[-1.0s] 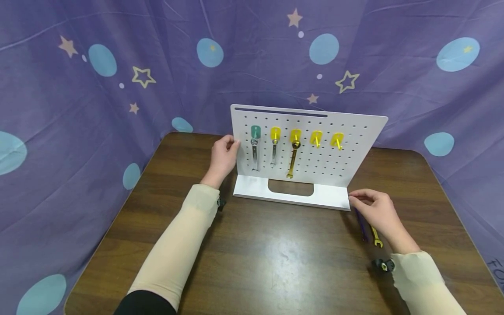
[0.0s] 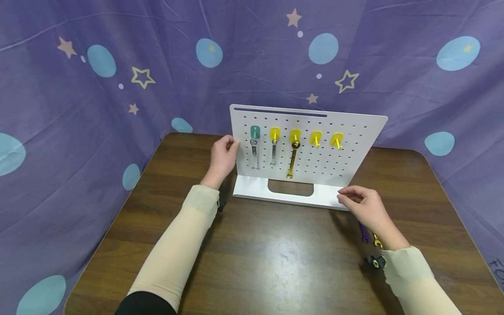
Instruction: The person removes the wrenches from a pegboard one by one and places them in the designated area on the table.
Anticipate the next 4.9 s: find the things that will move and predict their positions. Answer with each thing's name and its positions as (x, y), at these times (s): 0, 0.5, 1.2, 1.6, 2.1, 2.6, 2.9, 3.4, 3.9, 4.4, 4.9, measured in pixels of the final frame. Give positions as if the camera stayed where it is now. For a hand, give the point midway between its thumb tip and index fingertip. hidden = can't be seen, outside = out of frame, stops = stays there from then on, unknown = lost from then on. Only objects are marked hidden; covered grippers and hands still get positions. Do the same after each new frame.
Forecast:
right hand: (332, 195) (326, 191) (317, 186) (313, 183) (307, 179) (302, 176) (299, 174) (295, 169) (291, 165) (287, 163) (286, 164)

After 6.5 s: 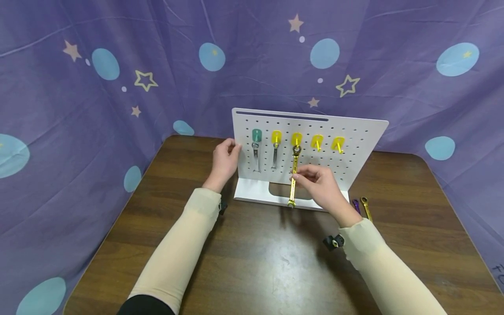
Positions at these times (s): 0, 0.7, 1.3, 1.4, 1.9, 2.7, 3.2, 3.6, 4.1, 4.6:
large gold wrench: (294, 177) (294, 177) (295, 176) (295, 176) (300, 178) (309, 187) (316, 190) (319, 191) (322, 193) (327, 194)
right hand: (287, 175) (287, 174) (288, 174) (289, 174) (292, 178) (302, 187) (309, 189) (312, 190) (316, 192) (320, 193)

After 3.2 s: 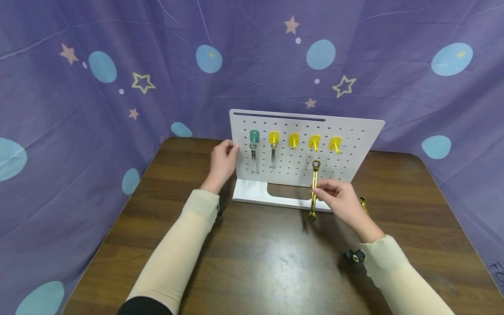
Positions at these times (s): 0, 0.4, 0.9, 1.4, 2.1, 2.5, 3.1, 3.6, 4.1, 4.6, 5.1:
large gold wrench: (314, 190) (317, 191) (320, 193) (325, 194) (332, 199) (336, 202) (344, 205) (353, 209) (362, 213) (370, 217) (379, 220)
right hand: (307, 189) (309, 190) (314, 192) (318, 193) (324, 198) (329, 200) (337, 203) (346, 205) (355, 208) (363, 211) (371, 215)

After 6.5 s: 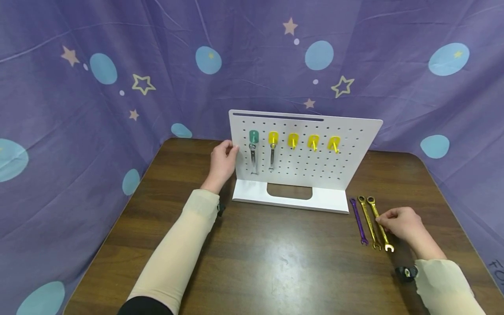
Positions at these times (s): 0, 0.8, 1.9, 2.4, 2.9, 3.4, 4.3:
small silver wrench: (272, 157) (272, 157) (272, 157) (272, 157) (272, 157) (270, 161) (269, 169)
right hand: (375, 221) (358, 196) (310, 184) (283, 172) (270, 165) (262, 162) (264, 166)

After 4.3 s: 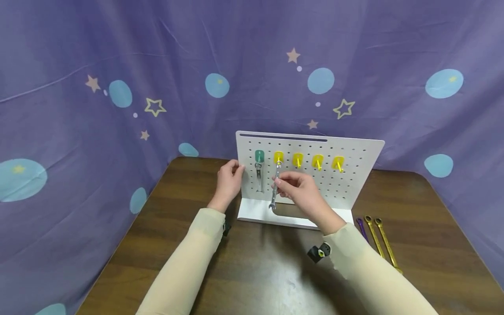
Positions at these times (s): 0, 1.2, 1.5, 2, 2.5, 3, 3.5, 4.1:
small silver wrench: (276, 186) (396, 247) stops
large silver wrench: (259, 176) (259, 176) (259, 176) (258, 179) (258, 192) (260, 193) (313, 215) (383, 235)
right hand: (270, 183) (352, 213) (277, 188) (251, 182) (251, 187) (255, 191) (306, 210) (371, 226)

